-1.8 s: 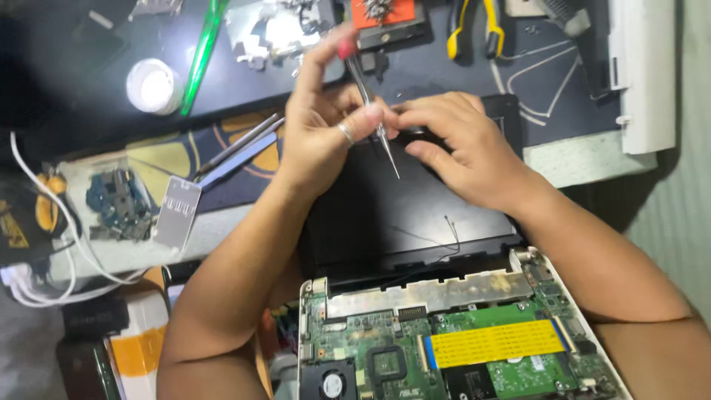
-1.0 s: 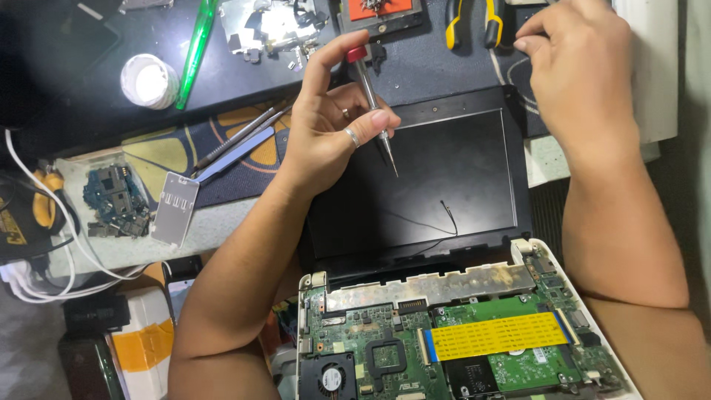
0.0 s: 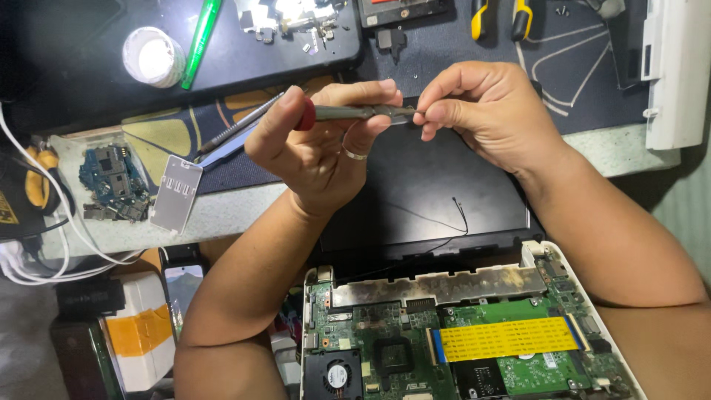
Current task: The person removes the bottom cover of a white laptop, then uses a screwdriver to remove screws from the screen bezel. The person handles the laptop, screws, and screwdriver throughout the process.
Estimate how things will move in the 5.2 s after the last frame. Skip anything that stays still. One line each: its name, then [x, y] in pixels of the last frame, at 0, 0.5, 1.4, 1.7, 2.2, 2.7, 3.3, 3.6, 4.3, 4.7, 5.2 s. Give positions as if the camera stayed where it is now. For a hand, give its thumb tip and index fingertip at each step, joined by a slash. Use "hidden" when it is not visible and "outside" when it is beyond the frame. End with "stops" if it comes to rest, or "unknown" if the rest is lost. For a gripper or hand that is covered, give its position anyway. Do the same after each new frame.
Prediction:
red-capped precision screwdriver: [353, 112] [361, 115] [361, 120] [362, 124] [370, 136] [365, 137] [385, 165] [377, 158] [369, 142] [345, 125] [548, 65]
tiny screw: [416, 113] [414, 114] [416, 116] [419, 118] [421, 124] [418, 114] [427, 114] [420, 116] [428, 105] [426, 92] hidden
left hand: [379, 125]/[300, 99] [386, 126]/[311, 106] [391, 132]/[313, 111] [390, 135]/[313, 116] [395, 142]/[329, 125] [390, 143]/[315, 139] [419, 161]/[364, 176] [404, 160]/[358, 164] [390, 142]/[320, 148] [364, 133]/[281, 134] [550, 89]/[577, 5]
right hand: [434, 110]/[428, 105] [430, 110]/[425, 107] [431, 111]/[424, 109] [435, 108]/[425, 106] [436, 105]/[426, 105] [436, 105]/[426, 103] [439, 101]/[429, 108] [439, 102]/[427, 107] [445, 93]/[423, 97] [435, 192]/[416, 146] [443, 218]/[427, 157]

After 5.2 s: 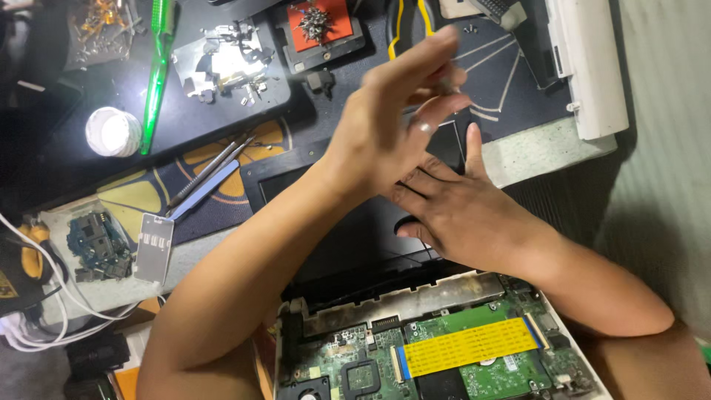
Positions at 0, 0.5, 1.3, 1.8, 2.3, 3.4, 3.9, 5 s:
red-capped precision screwdriver: [444, 83] [461, 75] hidden hidden [472, 84] [504, 79] [492, 76] [467, 70]
left hand: [456, 102]/[448, 32] [471, 94]/[475, 37] [474, 106]/[488, 54] [468, 110]/[489, 56] [484, 105]/[505, 46] [502, 111]/[524, 47] [489, 91]/[515, 45] [472, 92]/[490, 29]

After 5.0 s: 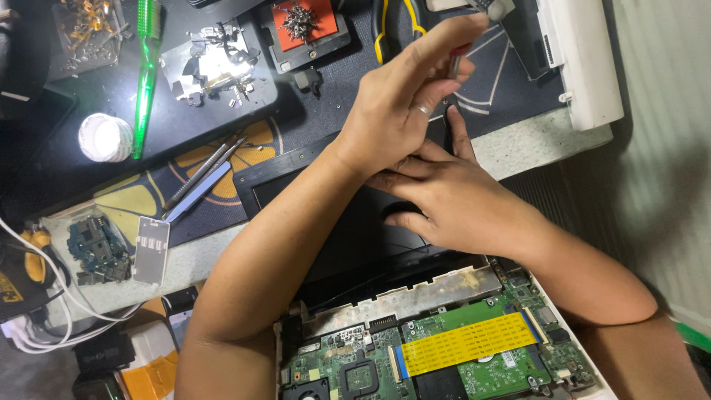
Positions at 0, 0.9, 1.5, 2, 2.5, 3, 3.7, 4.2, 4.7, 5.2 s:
red-capped precision screwdriver: [454, 64] [471, 69] [482, 73] [457, 77] [474, 83] [483, 89] hidden hidden [428, 65] [440, 82]
left hand: [461, 87]/[474, 22] [468, 98]/[494, 50] [472, 89]/[499, 42] [459, 95]/[481, 51] [476, 96]/[498, 50] [474, 96]/[497, 57] [468, 96]/[499, 50] [451, 81]/[462, 37] [439, 77]/[413, 18] [449, 98]/[445, 53]
right hand: [393, 226]/[370, 181] [393, 219]/[372, 177] [392, 219]/[373, 180] [393, 221]/[376, 181] [406, 204]/[399, 177] [464, 120]/[461, 113] [461, 129]/[462, 120] [459, 127]/[456, 110] [454, 127]/[463, 108] [448, 117]/[463, 103]

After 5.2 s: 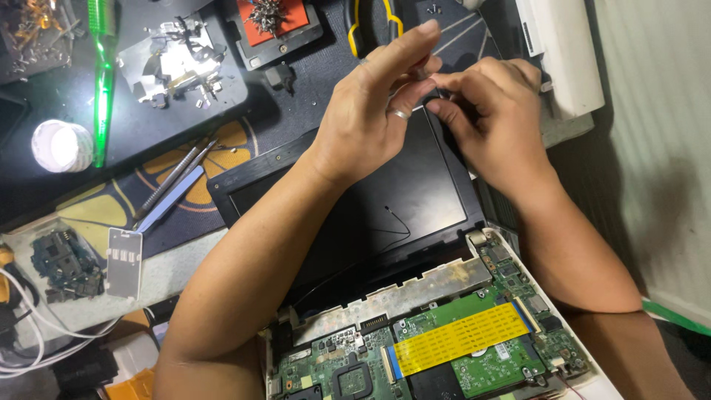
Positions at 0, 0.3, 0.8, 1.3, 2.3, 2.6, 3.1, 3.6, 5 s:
red-capped precision screwdriver: [419, 69] [423, 67] [431, 64] [438, 60] hidden hidden hidden [485, 95] hidden
opened white laptop with black screen: [374, 269] [373, 268] [374, 271] [383, 265] [396, 258] stops
left hand: [429, 84]/[421, 37] [434, 99]/[471, 53] [449, 68]/[458, 14] [463, 73]/[456, 8] [473, 115]/[548, 74] [474, 115]/[546, 73] [460, 101]/[529, 60] [469, 116]/[528, 88] [423, 106]/[485, 57]
right hand: [430, 104]/[444, 90] [434, 105]/[447, 97] [445, 101]/[453, 101] [438, 106]/[448, 81] [456, 97]/[455, 110] [453, 99]/[448, 103] [455, 104]/[450, 99] [444, 102]/[437, 93] [443, 106]/[437, 99]

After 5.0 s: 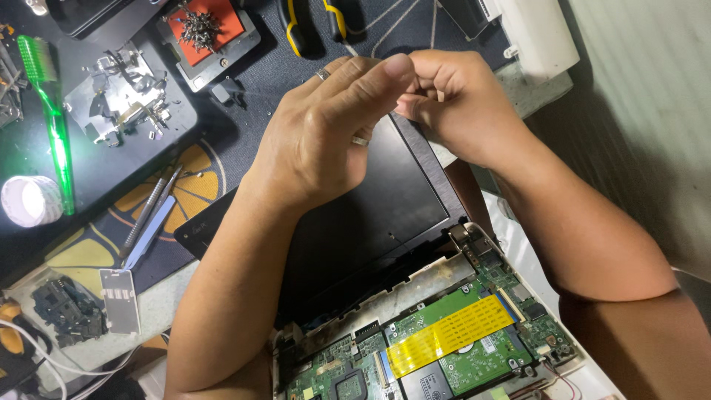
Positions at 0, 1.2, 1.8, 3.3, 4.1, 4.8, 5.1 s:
left hand: [362, 113]/[397, 57] [363, 115]/[413, 72] [400, 126]/[440, 102] [407, 83]/[439, 42] [404, 79]/[437, 42] [404, 83]/[434, 53] [389, 86]/[419, 36]
right hand: [396, 103]/[387, 97] [397, 96]/[389, 98] [391, 104]/[378, 92] [403, 101]/[406, 108] [394, 91]/[395, 95] [405, 90]/[385, 84] [398, 101]/[399, 108]

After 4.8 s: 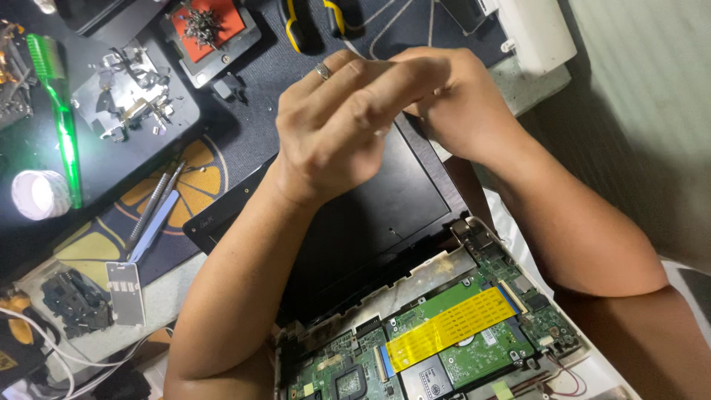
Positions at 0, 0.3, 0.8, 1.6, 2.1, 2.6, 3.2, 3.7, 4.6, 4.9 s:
red-capped precision screwdriver: hidden hidden hidden hidden [329, 46] [310, 123] [294, 189] hidden hidden hidden
opened white laptop with black screen: [371, 269] [372, 267] [370, 269] [371, 272] [374, 271] [359, 276] [334, 302] stops
left hand: [400, 80]/[429, 49] [385, 83]/[414, 32] [407, 108]/[449, 85] [382, 88]/[397, 38] [350, 53]/outside [342, 186]/[343, 148] [312, 189]/[280, 165] [313, 204]/[324, 180] [319, 211]/[297, 184] [325, 195]/[307, 185]
right hand: [402, 87]/[381, 81] [395, 98]/[396, 105] [393, 101]/[385, 89] [401, 100]/[389, 96] [393, 88]/[383, 83] [387, 93]/[379, 87] [371, 12]/[369, 8] [379, 91]/[377, 79] [365, 111]/[358, 91] [369, 105]/[366, 88]

